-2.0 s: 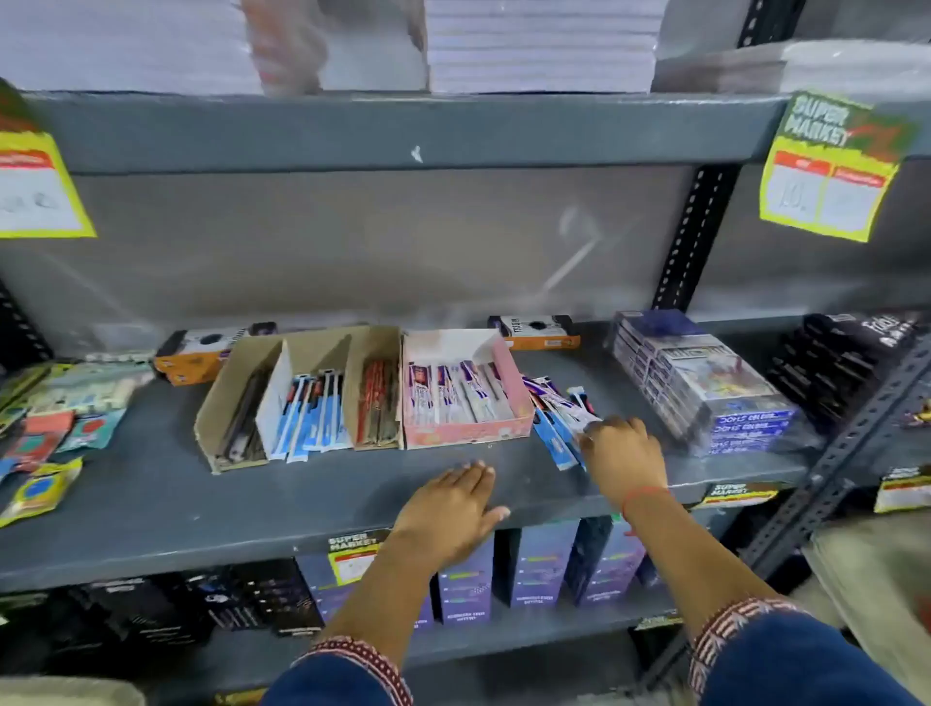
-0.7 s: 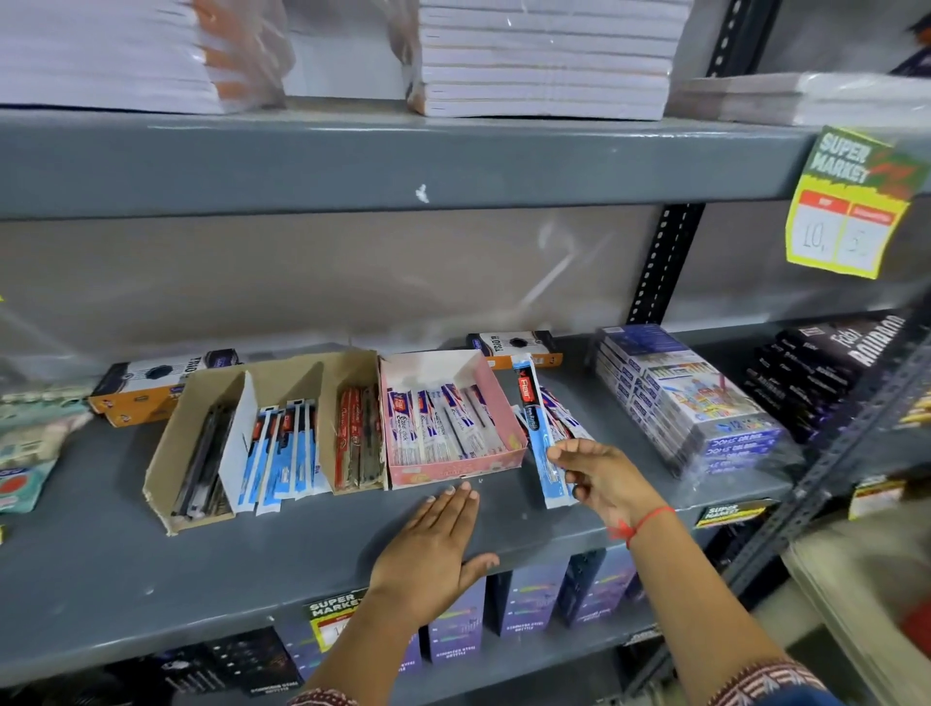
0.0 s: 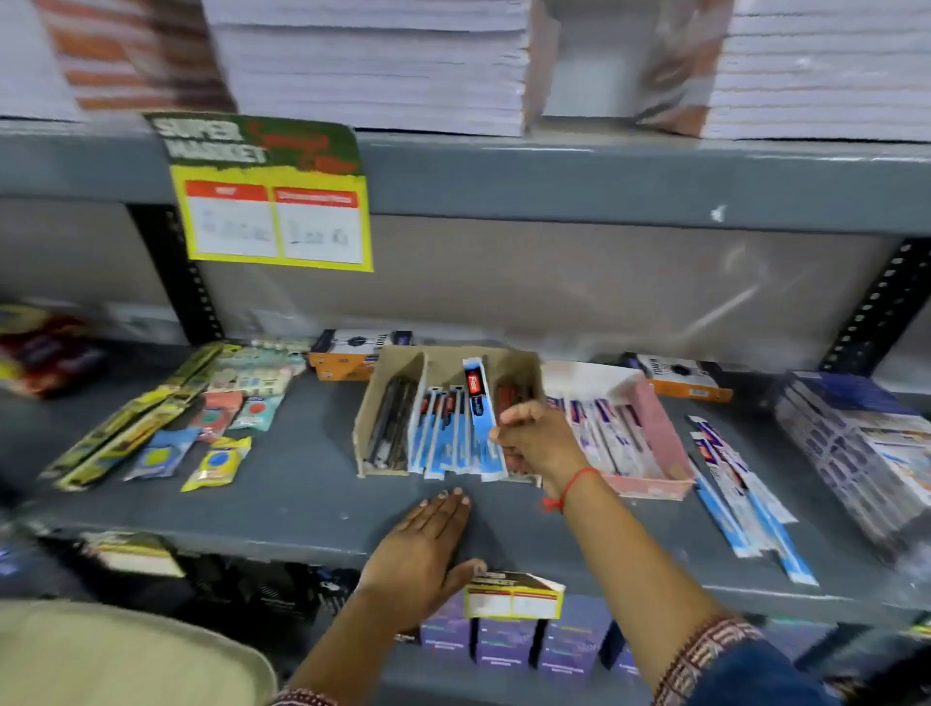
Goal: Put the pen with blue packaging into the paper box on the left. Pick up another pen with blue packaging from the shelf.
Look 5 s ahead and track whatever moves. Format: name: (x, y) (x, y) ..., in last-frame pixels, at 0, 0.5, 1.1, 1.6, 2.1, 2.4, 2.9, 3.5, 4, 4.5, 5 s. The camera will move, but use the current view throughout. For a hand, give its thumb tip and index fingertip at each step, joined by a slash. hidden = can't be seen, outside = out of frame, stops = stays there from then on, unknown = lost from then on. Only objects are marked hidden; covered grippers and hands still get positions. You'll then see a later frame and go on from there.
pen in blue packaging: (483, 418) (432, 425) hidden hidden hidden hidden hidden hidden hidden hidden hidden
pen in blue packaging: (719, 511) (719, 511) (719, 511) (713, 484) (713, 488) (728, 477) (756, 454) (720, 452) (458, 426) (442, 433) hidden
left hand: (484, 557)/(469, 487) (470, 559)/(449, 524) (474, 552)/(445, 529) (615, 570)/(595, 501) (620, 571)/(596, 500) (616, 572)/(596, 500) (619, 574)/(597, 504) (591, 566)/(578, 508) (383, 527)/(346, 474) (377, 529)/(349, 480) (432, 537)/(396, 486)
right hand: (491, 440)/(504, 426) (451, 413)/(450, 413) (536, 392)/(530, 388) (746, 511)/(748, 505) (718, 492)/(719, 482) (718, 486)/(720, 475) (742, 459)/(745, 446) (690, 465)/(706, 463) (474, 424)/(465, 421) (449, 408)/(450, 413) (527, 392)/(508, 383)

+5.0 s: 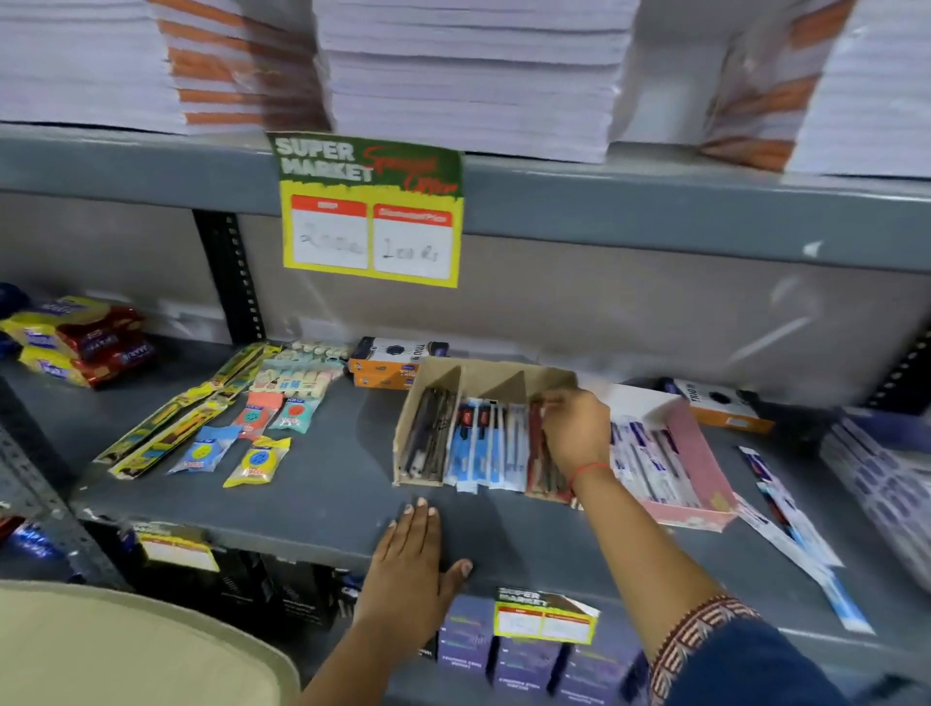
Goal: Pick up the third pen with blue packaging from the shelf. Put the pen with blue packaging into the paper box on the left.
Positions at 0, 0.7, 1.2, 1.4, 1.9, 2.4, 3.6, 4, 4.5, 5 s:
pen in blue packaging: (815, 562) (809, 563) (831, 538) (816, 520) (728, 468) (526, 443) (493, 433) (509, 426) (499, 408) hidden
left hand: (464, 550)/(429, 496) (642, 598)/(579, 511) (641, 597)/(579, 511) (646, 599)/(581, 510) (638, 602)/(579, 509) (450, 533)/(424, 488) (410, 512)/(380, 472) stops
right hand: (565, 411)/(545, 400) (811, 568)/(815, 561) (830, 546)/(833, 549) (824, 538)/(824, 534) (715, 510)/(727, 488) (541, 463)/(534, 452) (506, 467)/(506, 447) (501, 467)/(512, 427) (511, 453)/(504, 431) (483, 479)/(481, 457)

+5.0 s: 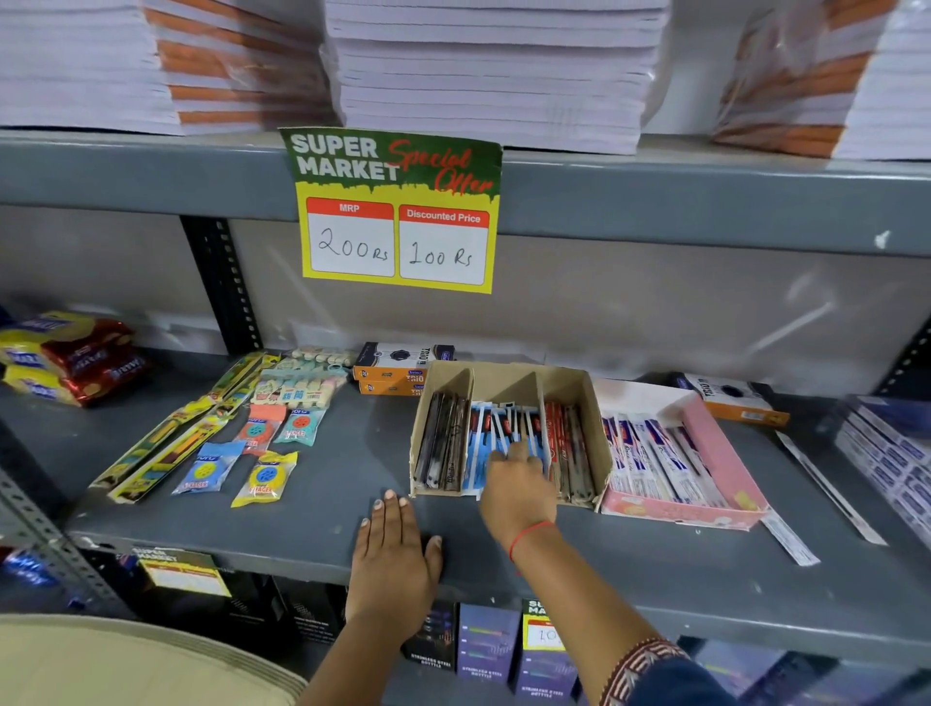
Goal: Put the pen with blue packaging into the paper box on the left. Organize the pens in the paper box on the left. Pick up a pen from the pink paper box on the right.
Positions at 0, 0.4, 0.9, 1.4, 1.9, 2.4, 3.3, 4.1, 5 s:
pen in white and purple packaging: (786, 533) (786, 533) (786, 533) (786, 533) (786, 533) (786, 533) (786, 533) (777, 506) (692, 438)
left hand: (431, 528)/(397, 486) (430, 529)/(396, 485) (438, 529)/(403, 488) (634, 589)/(600, 601) (641, 589)/(612, 514) (638, 587)/(609, 511) (639, 608)/(602, 594) (634, 586)/(604, 513) (634, 585)/(604, 512)
right hand: (504, 487)/(499, 464) (471, 477)/(500, 448) (505, 490)/(496, 442) (698, 452)/(679, 447) (689, 472)/(677, 469) (696, 466)/(690, 458) (708, 462)/(697, 456) (782, 523)/(780, 521) (682, 461)/(692, 447)

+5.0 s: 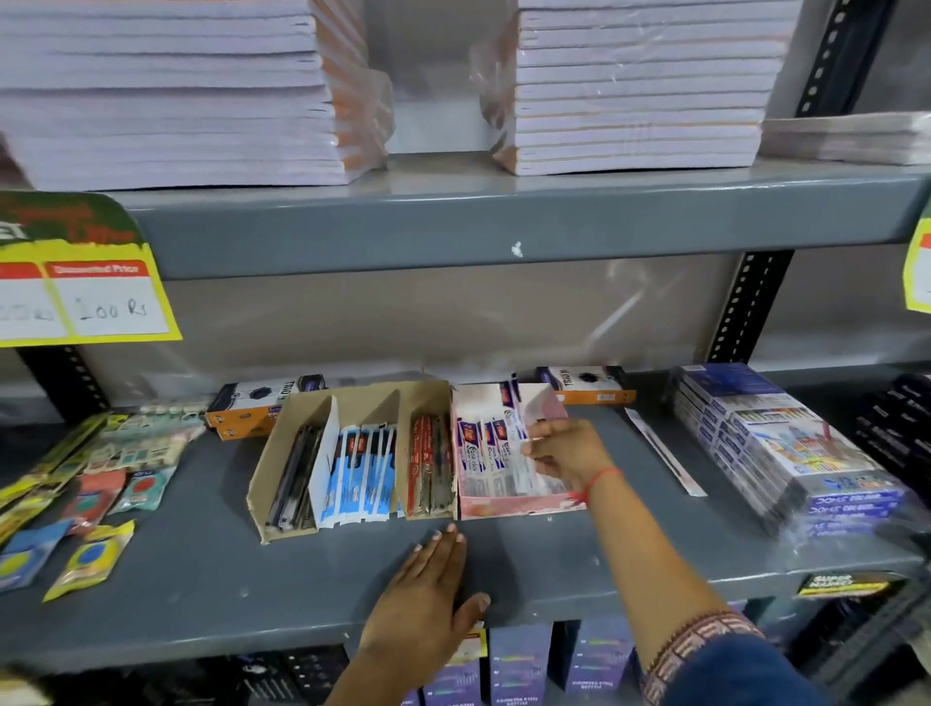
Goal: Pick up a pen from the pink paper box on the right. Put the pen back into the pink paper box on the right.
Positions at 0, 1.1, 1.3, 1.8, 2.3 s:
pen in white and purple packaging: (665, 451) (633, 446) (617, 430) (523, 436) (530, 451)
right hand: (524, 455)/(527, 441) (659, 476)/(647, 466) (625, 464)/(613, 441) (549, 447)/(533, 430) (536, 467)/(537, 468)

